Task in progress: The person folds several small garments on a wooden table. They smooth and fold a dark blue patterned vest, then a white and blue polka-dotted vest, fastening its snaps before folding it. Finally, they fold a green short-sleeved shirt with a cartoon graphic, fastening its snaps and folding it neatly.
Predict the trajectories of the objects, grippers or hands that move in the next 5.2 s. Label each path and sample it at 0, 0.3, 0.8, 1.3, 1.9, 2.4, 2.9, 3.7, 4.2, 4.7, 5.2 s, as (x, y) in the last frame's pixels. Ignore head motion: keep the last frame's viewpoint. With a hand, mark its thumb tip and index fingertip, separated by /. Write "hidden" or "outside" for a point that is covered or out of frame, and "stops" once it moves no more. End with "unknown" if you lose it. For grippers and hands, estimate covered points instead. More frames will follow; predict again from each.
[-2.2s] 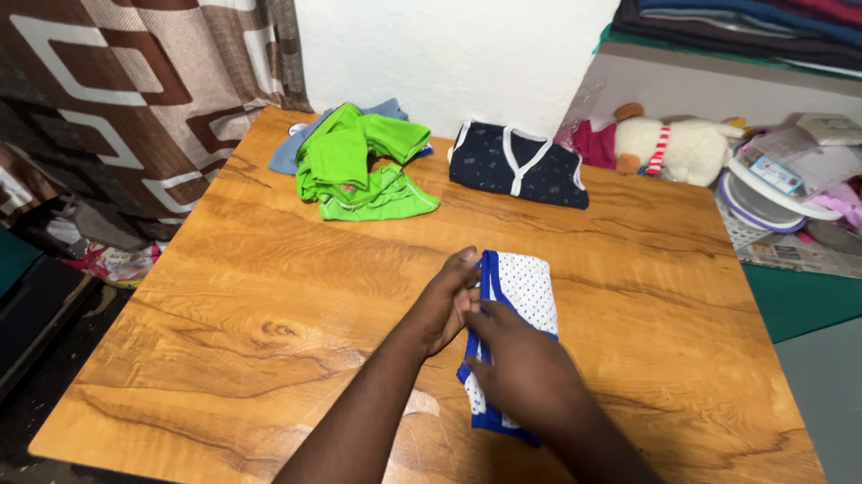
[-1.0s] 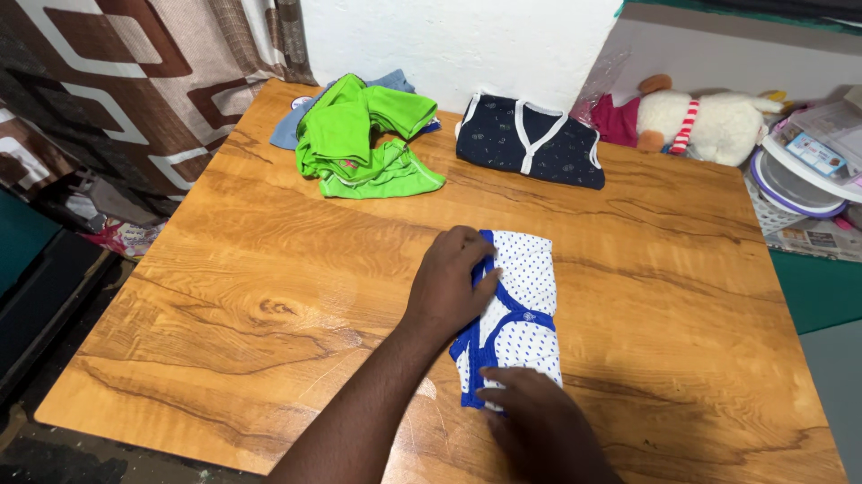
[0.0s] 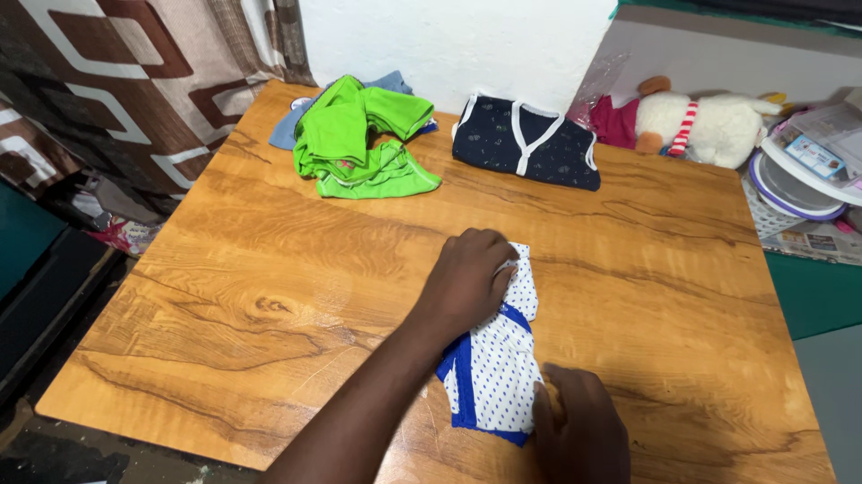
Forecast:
white polka-dot vest with blue trim: (496, 340) (492, 332) (513, 327) (510, 331) (501, 325) (498, 334) (493, 345) (459, 350) (488, 340) (491, 348) (575, 300)
left hand: (512, 271)/(514, 256) (509, 246)/(505, 234) (443, 263)/(424, 253) (480, 327)/(480, 316) (475, 353)/(432, 253) (433, 280)/(416, 245) (436, 293)/(422, 282) (391, 238)/(408, 249) (425, 284)/(411, 276) (418, 320)/(403, 305) (455, 369)/(428, 359)
right hand: (528, 390)/(544, 373) (528, 390)/(545, 394) (593, 316)/(603, 308) (553, 352)/(554, 340) (514, 353)/(561, 286) (570, 327)/(590, 289) (564, 311)/(577, 296) (489, 288)/(481, 269) (595, 308)/(584, 305) (573, 318)/(579, 286) (472, 293)/(439, 268)

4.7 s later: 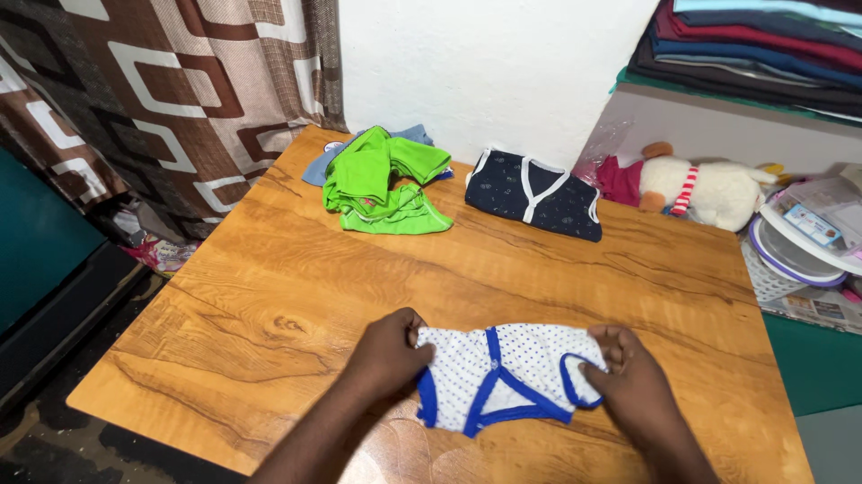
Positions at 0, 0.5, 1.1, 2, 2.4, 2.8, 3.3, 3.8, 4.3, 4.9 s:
white polka-dot vest with blue trim: (504, 372) (565, 333) (529, 342) (539, 195) (550, 187) stops
green short-sleeved cartoon shirt: (372, 165) (372, 165) (372, 165) (372, 165) (362, 132) (360, 131) (396, 58) (558, 197) (596, 291) (591, 312)
left hand: (432, 354)/(420, 339) (466, 403)/(441, 392) (454, 330)/(436, 323) (454, 204)/(454, 188) (380, 216)/(370, 184) (343, 124)/(337, 127) outside outside (376, 143)/(391, 152) (466, 271)/(460, 247)
right hand: (583, 365)/(589, 333) (486, 332)/(456, 306) (580, 343)/(593, 332) (582, 226)/(618, 210) (562, 269)/(591, 255) (574, 266)/(599, 260) (561, 260)/(587, 247) (568, 294)/(569, 267) (680, 289)/(652, 288) (562, 393)/(574, 371)

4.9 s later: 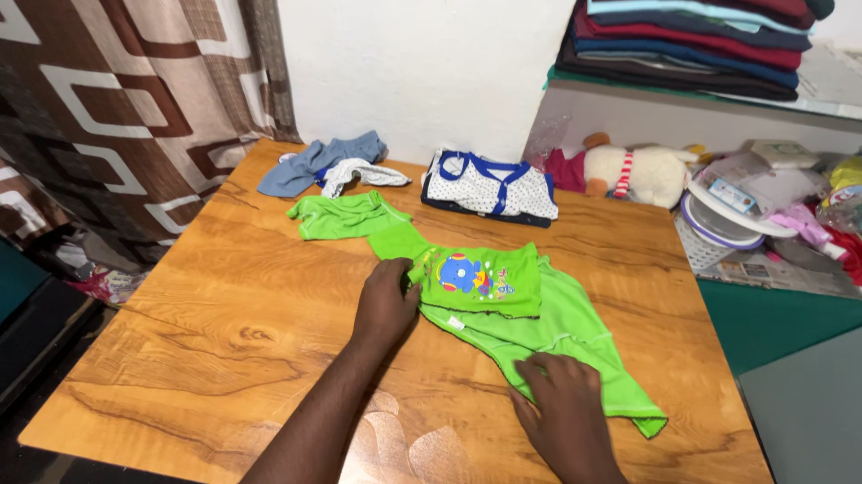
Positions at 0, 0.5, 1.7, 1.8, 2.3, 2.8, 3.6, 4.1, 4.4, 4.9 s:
green short-sleeved cartoon shirt: (519, 309) (493, 334) (463, 362) (462, 361) (468, 378) (469, 375) (446, 336) (448, 323) (451, 322) (463, 332)
left hand: (419, 285)/(411, 262) (414, 239)/(399, 255) (406, 306)/(395, 280) (396, 306)/(390, 277) (378, 311)/(384, 306) (430, 289)/(411, 277) (394, 227)/(375, 212) (383, 290)/(380, 268) (371, 288)/(376, 278) (375, 287)/(384, 281)
right hand: (519, 391)/(527, 369) (485, 424)/(482, 401) (471, 319)/(488, 300) (495, 308)/(501, 294) (592, 322)/(575, 328) (535, 317)/(540, 297) (560, 298)/(560, 289) (518, 316)/(524, 301) (548, 331)/(534, 318) (531, 300)/(533, 277)

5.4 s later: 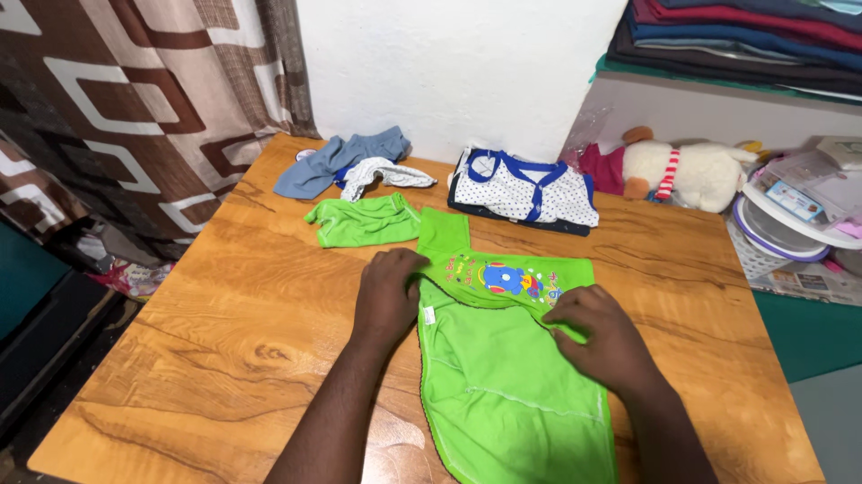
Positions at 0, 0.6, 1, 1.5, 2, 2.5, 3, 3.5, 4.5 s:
green short-sleeved cartoon shirt: (509, 343) (507, 348) (510, 357) (512, 349) (497, 369) (487, 350) (486, 358) (484, 366) (481, 330)
left hand: (413, 288)/(425, 269) (426, 291)/(427, 281) (411, 315)/(419, 265) (409, 306)/(418, 264) (409, 336)/(391, 332) (390, 372)/(404, 365) (395, 393)/(399, 381) (388, 408)/(390, 401) (405, 350)/(408, 317)
right hand: (558, 336)/(554, 321) (557, 328)/(558, 326) (548, 311)/(571, 275) (462, 419)/(462, 363) (547, 391)/(555, 375) (555, 467)/(552, 452) outside outside (432, 451)/(438, 433)

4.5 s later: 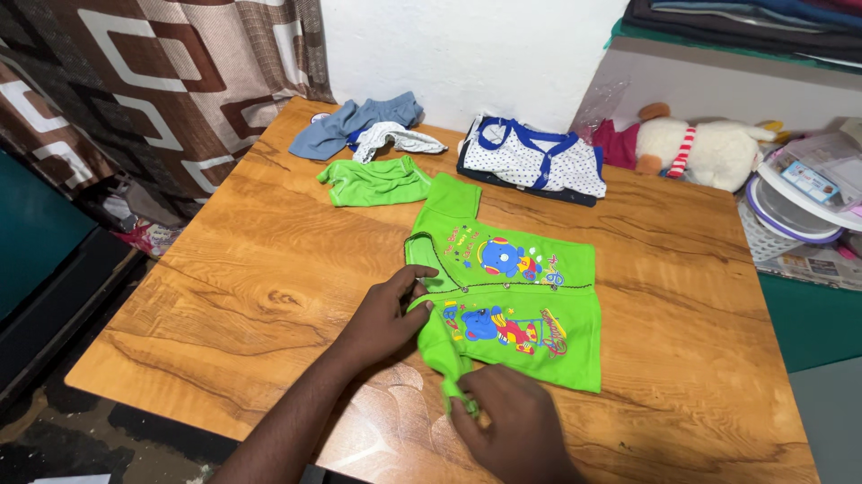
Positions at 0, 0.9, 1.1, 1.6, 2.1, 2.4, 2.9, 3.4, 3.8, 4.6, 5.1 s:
green short-sleeved cartoon shirt: (505, 293) (502, 300) (506, 311) (507, 311) (509, 317) (519, 288) (507, 301) (500, 313) stops
left hand: (427, 309)/(431, 278) (386, 416)/(409, 379) (380, 406)/(404, 372) (437, 326)/(454, 306) (449, 295)/(476, 268) (546, 338)/(554, 320) (562, 357)/(562, 346) (548, 357)/(550, 346) (553, 353)/(553, 344) (553, 359)/(542, 355) (558, 354)/(544, 344)
right hand: (451, 406)/(458, 389) (598, 346)/(609, 344) (608, 358)/(615, 342) (585, 333)/(607, 335) (609, 374)/(629, 363) (584, 362)/(593, 349) (570, 343)/(571, 332) (569, 356)/(569, 338) (567, 349)/(567, 345) (568, 331)/(566, 333) (567, 344)/(572, 339)

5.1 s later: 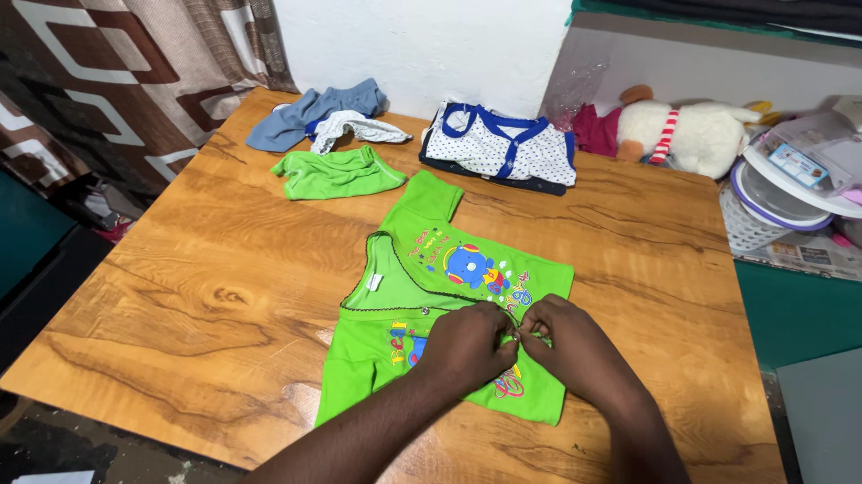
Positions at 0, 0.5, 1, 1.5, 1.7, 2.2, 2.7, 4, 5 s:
green short-sleeved cartoon shirt: (455, 302) (459, 294) (457, 293) (441, 291) (442, 289) (442, 289) (443, 290) (454, 297) (464, 305)
left hand: (515, 348)/(502, 337) (517, 334)/(512, 326) (512, 326)/(505, 320) (502, 326)/(507, 319) (508, 325)/(508, 321) (512, 317)/(508, 316) (512, 317)/(509, 313) (521, 318)/(517, 302) (458, 338)/(462, 297)
right hand: (524, 337)/(530, 332) (531, 329)/(531, 324) (526, 334)/(526, 326) (524, 340)/(530, 329) (525, 336)/(530, 326) (525, 323)/(531, 317) (521, 324)/(529, 319) (533, 323)/(536, 311) (494, 322)/(501, 306)

